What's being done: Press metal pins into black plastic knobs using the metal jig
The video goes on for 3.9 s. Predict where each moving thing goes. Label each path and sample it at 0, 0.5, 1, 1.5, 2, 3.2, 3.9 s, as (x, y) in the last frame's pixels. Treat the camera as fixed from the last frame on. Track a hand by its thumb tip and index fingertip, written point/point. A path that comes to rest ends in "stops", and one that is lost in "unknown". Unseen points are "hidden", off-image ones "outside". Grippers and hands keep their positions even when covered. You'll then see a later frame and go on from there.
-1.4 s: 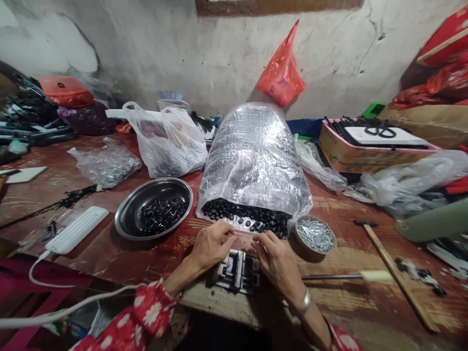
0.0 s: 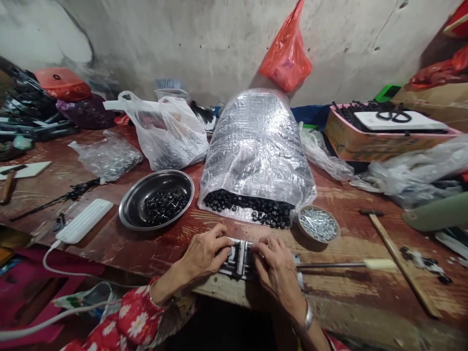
right hand: (258, 253)/(253, 252) (257, 253)/(253, 252) (314, 222)/(310, 220) (313, 220)/(310, 223) (315, 219)/(312, 221) (259, 246)/(253, 248) (246, 262)/(238, 259)

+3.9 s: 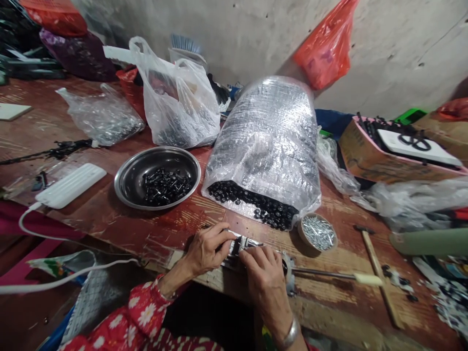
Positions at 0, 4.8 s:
left hand: (227, 241)/(236, 239) (187, 188)/(185, 186)

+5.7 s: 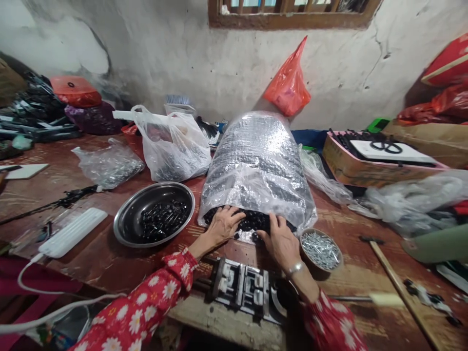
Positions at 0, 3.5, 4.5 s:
pile of black plastic knobs: (251, 223) (248, 234) (249, 232)
left hand: (240, 221)/(246, 216) (250, 210)/(248, 199) (199, 251)/(204, 246)
right hand: (262, 229)/(270, 214) (254, 206)/(256, 200) (302, 276)/(294, 273)

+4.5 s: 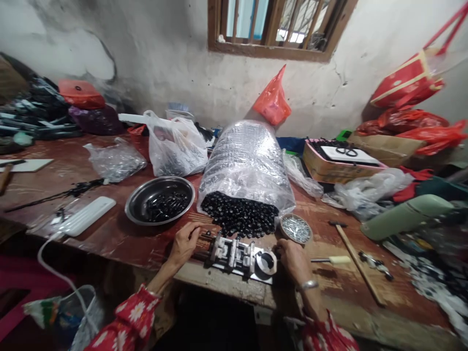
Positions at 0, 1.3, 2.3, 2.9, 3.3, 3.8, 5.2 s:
left hand: (200, 228)/(204, 226) (202, 253)/(209, 249) (223, 255)/(230, 249) (223, 255)/(228, 252) stops
right hand: (283, 249)/(277, 249) (256, 269)/(248, 261) (248, 266)/(244, 259) (249, 264)/(244, 258) (249, 262)/(244, 256) (250, 264)/(247, 256) (290, 223)/(291, 227)

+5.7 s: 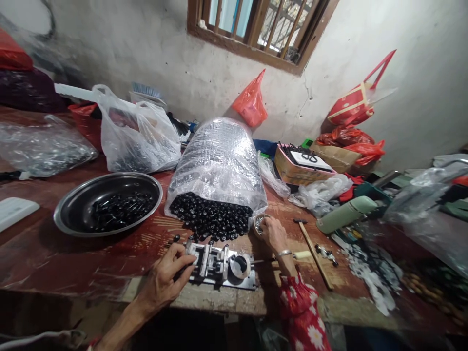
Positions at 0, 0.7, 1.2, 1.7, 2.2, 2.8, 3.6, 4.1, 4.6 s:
jig lever with cream handle: (284, 257) (284, 257) (284, 257) (284, 257) (284, 257) (282, 257) (280, 273) (279, 283) (282, 255)
left hand: (189, 263)/(196, 259) (189, 263)/(195, 259) (189, 265)/(194, 257) (187, 265)/(194, 255) (191, 269)/(194, 258) (194, 263)/(201, 261) (190, 270)/(191, 244) (175, 235)/(182, 233) (183, 234)/(180, 240)
right hand: (259, 222)/(263, 225) (253, 226)/(253, 230) (210, 247)/(206, 252) (211, 251)/(208, 255) (223, 263)/(218, 260) (273, 265)/(274, 257) unknown

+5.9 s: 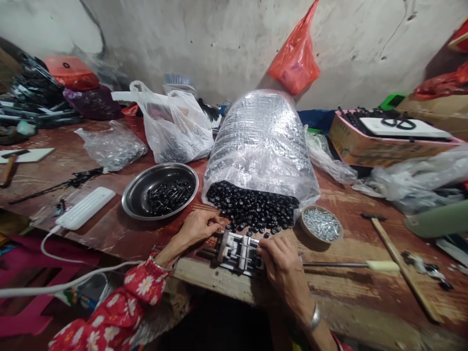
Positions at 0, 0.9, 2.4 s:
left hand: (218, 224)/(221, 226) (219, 223)/(220, 226) (232, 242)/(238, 239)

